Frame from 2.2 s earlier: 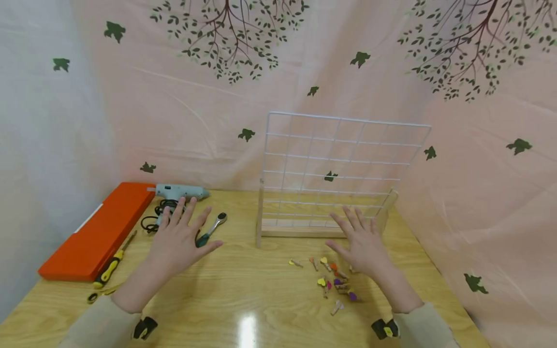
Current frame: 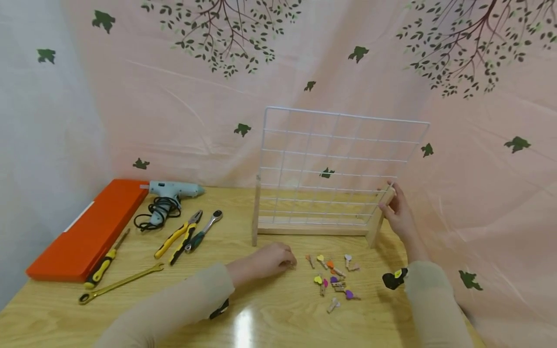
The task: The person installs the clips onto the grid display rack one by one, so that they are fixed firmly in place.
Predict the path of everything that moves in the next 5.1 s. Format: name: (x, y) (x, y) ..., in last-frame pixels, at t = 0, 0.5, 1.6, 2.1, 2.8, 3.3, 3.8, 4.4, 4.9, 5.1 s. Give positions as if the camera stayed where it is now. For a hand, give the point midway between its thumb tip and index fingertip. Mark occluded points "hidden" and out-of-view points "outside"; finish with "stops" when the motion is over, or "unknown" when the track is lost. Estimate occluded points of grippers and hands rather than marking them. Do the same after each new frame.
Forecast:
yellow heart clip: hidden (284, 249) (254, 167) stops
orange heart clip: (309, 260) (309, 260) (309, 260) (309, 260) (309, 260) (309, 260) (311, 262) (304, 254) (282, 225) (269, 201)
left hand: (294, 264) (286, 247) (252, 164) (256, 167) (283, 207) (309, 256) (312, 266) (308, 256) (282, 222) (267, 195)

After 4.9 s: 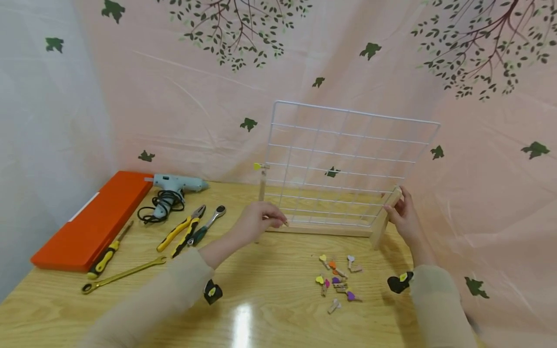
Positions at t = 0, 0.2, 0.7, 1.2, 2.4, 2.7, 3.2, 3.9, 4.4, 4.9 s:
orange heart clip: (285, 223) (273, 198) (258, 150) (265, 150) stops
yellow heart clip: (321, 282) (321, 282) (321, 282) (321, 282) (321, 282) (321, 282) (316, 278) (290, 245) (275, 202) (258, 138)
left hand: (286, 221) (272, 193) (254, 148) (261, 147) (320, 265) (324, 281) (321, 282) (294, 249) (276, 198) (255, 133)

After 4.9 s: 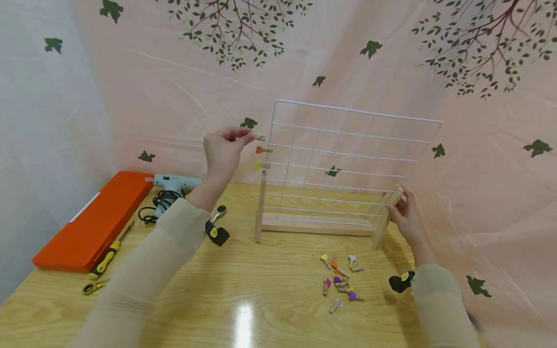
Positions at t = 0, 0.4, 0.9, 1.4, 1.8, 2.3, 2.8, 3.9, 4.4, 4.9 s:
yellow heart clip: (326, 260) (326, 260) (326, 260) (326, 260) (326, 260) (326, 260) (325, 260) (295, 191) (266, 119) (268, 113)
left hand: (255, 133) (260, 125) (263, 126) (294, 186) (321, 236) (328, 262) (326, 262) (294, 189) (258, 117) (262, 110)

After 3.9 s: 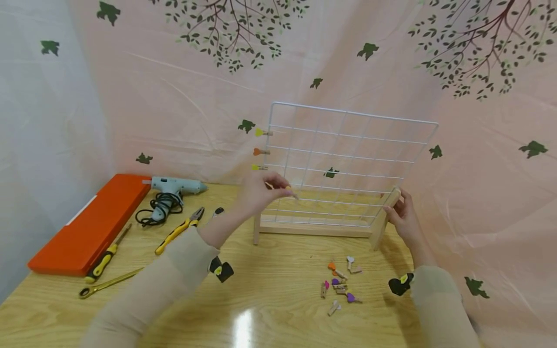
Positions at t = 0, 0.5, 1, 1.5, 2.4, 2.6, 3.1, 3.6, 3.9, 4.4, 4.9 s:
yellow heart clip: (292, 192) (263, 120) (265, 114) stops
pink heart clip: (326, 287) (326, 287) (326, 287) (326, 287) (326, 287) (326, 287) (326, 287) (322, 281) (315, 270) (301, 187) (284, 97)
left hand: (291, 191) (255, 119) (259, 111) (263, 111) (317, 228) (324, 257) (332, 288) (325, 283) (320, 273) (309, 183) (289, 86)

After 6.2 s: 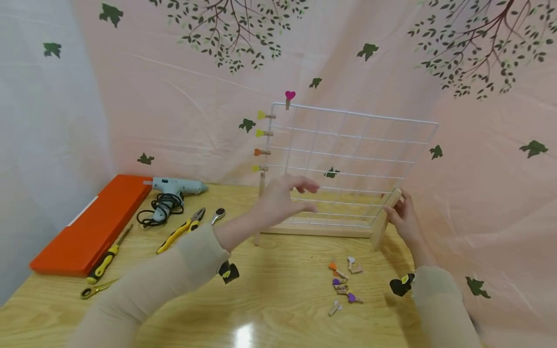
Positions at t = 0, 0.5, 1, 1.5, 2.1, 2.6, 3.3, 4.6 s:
orange heart clip: (333, 268) (333, 268) (332, 268) (325, 262) (314, 240) (320, 210) (319, 105) (310, 104)
left hand: (321, 200) (334, 272) (335, 273) (330, 267) (319, 241) (324, 209) (329, 99) (291, 89)

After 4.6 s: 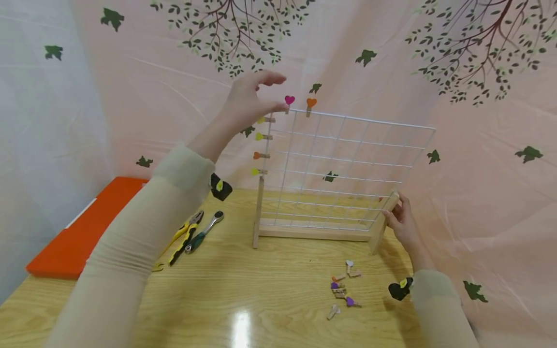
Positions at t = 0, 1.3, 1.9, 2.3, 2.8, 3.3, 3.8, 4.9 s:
white heart clip: (349, 266) (349, 266) (349, 266) (349, 266) (347, 267) (345, 255) (352, 168) (335, 112)
left hand: (290, 94) (262, 199) stops
right hand: (389, 202) (390, 202) (397, 215) (366, 244) (346, 262) (344, 249) (353, 165) (338, 105)

